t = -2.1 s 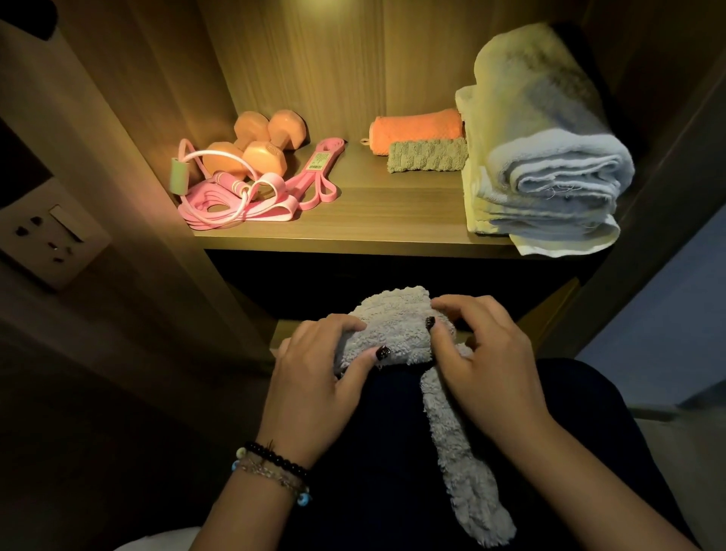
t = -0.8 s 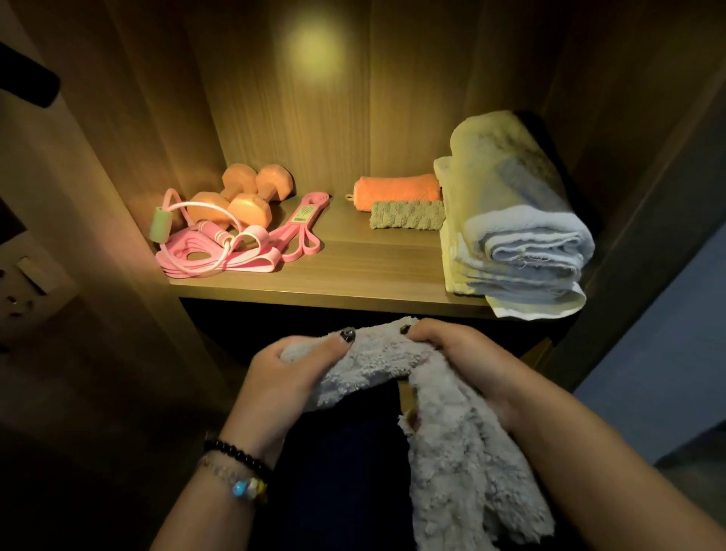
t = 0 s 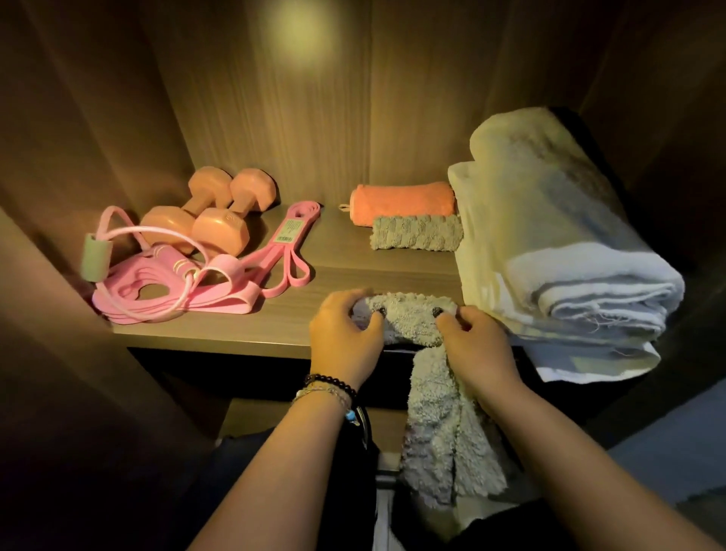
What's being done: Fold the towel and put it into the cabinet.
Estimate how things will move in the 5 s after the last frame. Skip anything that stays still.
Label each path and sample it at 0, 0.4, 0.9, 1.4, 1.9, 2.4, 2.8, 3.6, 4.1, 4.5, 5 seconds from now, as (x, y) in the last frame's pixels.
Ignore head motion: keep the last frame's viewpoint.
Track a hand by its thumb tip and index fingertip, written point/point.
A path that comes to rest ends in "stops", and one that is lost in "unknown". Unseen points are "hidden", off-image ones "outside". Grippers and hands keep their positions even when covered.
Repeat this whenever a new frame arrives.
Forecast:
gray fluffy towel: (405, 317) (418, 288) (418, 270) (433, 255) (428, 254) (428, 271) stops
gray fluffy towel: (448, 432) (457, 416) (450, 416) (453, 408) (452, 411) (439, 457) (511, 459) (609, 470) (513, 478) outside outside
left hand: (375, 309)/(372, 286) (381, 280)/(381, 261) (392, 298)/(404, 277) (415, 284)/(430, 243) (410, 266)/(379, 199) (387, 308)/(361, 268) (497, 493)/(449, 366) outside/(591, 420) (448, 417)/(465, 455) (437, 422)/(449, 442) (495, 480)/(466, 452)
right hand: (441, 309)/(443, 326) (441, 306)/(447, 269) (429, 314)/(440, 268) (425, 309)/(459, 266) (429, 305)/(459, 266) (469, 289)/(453, 305) (571, 297)/(545, 276) (621, 365)/(587, 337) (553, 479)/(557, 345) (596, 451)/(577, 404) (581, 395)/(582, 425)

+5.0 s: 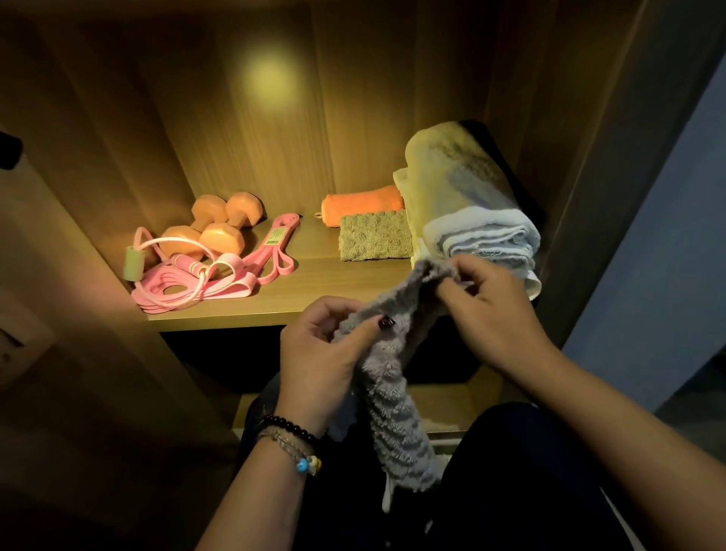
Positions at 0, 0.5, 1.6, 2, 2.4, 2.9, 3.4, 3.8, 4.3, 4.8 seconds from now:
gray fluffy towel: (389, 369) (437, 320) (377, 366) (394, 402) (414, 396) (408, 351) (351, 267) (336, 237) (347, 275) (339, 268)
left hand: (388, 323)/(372, 312) (370, 340)/(372, 356) (370, 346)/(340, 317) (377, 359)/(364, 309) (402, 375)/(397, 320) (383, 301)/(403, 278) (304, 206)/(307, 200) (283, 190)/(285, 190) (286, 218)/(274, 203) (274, 239)/(281, 233)
right hand: (434, 277)/(437, 293) (474, 253)/(482, 246) (399, 335)/(393, 334) (419, 357)/(392, 334) (433, 351)/(406, 333) (433, 335)/(431, 328) (391, 226)/(402, 232) (370, 175)/(375, 190) (375, 218)/(367, 193) (392, 248)/(393, 230)

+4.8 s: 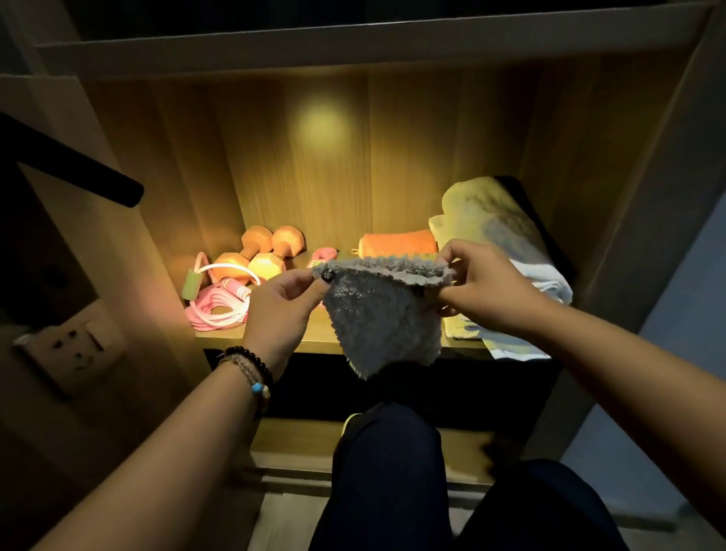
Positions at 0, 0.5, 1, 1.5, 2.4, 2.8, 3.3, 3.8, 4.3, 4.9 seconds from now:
gray fluffy towel: (383, 309) (380, 290) (374, 432) (375, 456) (372, 443) (370, 439) (370, 434) (373, 432) (366, 440) (365, 437)
left hand: (328, 277)/(334, 273) (316, 245)/(321, 245) (312, 461)/(314, 456) (323, 489)/(326, 491) (339, 491)/(361, 459) (339, 464)/(343, 457) (340, 448)/(323, 446) (340, 471)/(364, 447) (338, 464)/(337, 453) (334, 455)/(323, 455)
right hand: (432, 294)/(435, 279) (408, 251)/(424, 269) (419, 449)/(403, 440) (427, 474)/(425, 490) (418, 488)/(398, 460) (410, 460)/(404, 463) (401, 439)/(408, 458) (405, 472)/(391, 439) (410, 452)/(397, 452) (396, 435)/(401, 431)

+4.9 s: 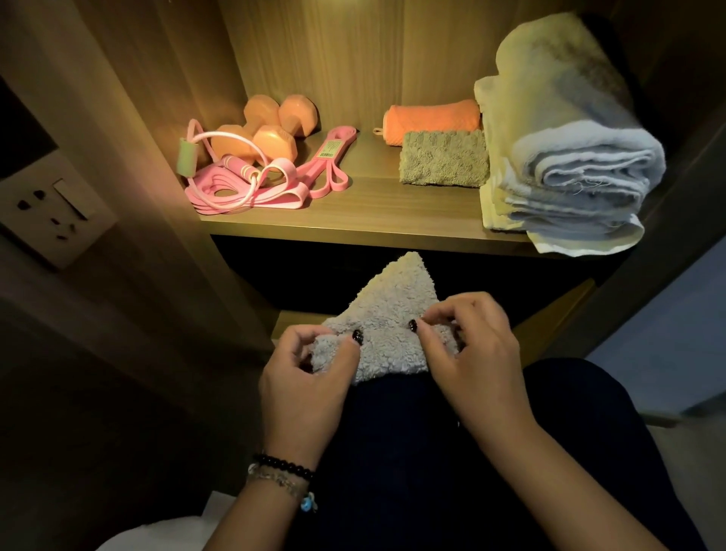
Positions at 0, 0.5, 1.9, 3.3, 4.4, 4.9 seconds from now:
gray fluffy towel: (386, 324) (392, 326) (393, 329) (441, 256) (435, 190) (438, 183)
left hand: (351, 339)/(339, 339) (348, 351)/(372, 341) (373, 344)/(361, 315) (425, 248)/(403, 231) (403, 193)/(395, 189) (404, 196)/(404, 196)
right hand: (421, 324)/(427, 319) (417, 371)/(403, 335) (424, 333)/(412, 313) (475, 230)/(480, 227) (459, 219)/(458, 177) (448, 214)/(457, 193)

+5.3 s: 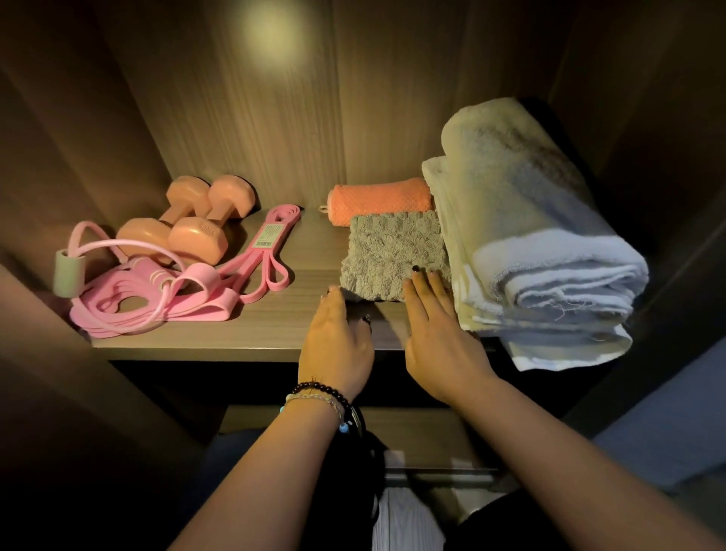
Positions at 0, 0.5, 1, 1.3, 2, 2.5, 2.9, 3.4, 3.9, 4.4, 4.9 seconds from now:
left hand: (360, 319)/(340, 284) (338, 374)/(298, 288) (476, 464)/(417, 275) (723, 388)/(678, 156) outside unknown
right hand: (412, 323)/(410, 277) (443, 381)/(410, 287) (646, 526)/(674, 327) outside outside unknown

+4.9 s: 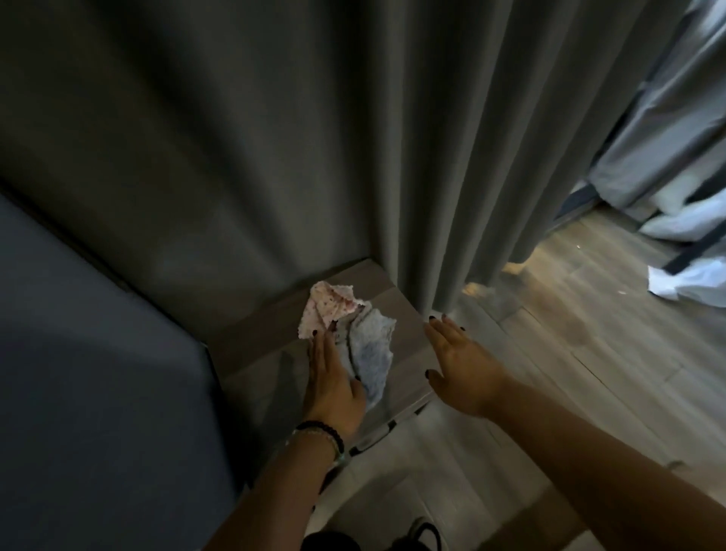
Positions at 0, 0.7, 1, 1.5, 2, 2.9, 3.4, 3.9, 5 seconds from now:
gray cloth with scalloped edge: (369, 350) (369, 350) (360, 356) (337, 362) (289, 316) (292, 377) (291, 380) (289, 383) outside
pink dotted cloth: (327, 307) (327, 307) (327, 307) (327, 307) (327, 307) (327, 307) (327, 307) (332, 316) (361, 518)
left hand: (358, 379)/(325, 326) (364, 417)/(354, 386) (345, 404)/(349, 397) (312, 310)/(317, 303) (213, 243)/(234, 268) (231, 353)/(251, 372) unknown
right hand: (421, 367)/(425, 313) (396, 393)/(392, 351) (396, 400)/(394, 358) (353, 351)/(350, 304) (324, 281)/(328, 292) (367, 294)/(379, 306) (360, 340)/(355, 335) (343, 326)/(346, 330) outside

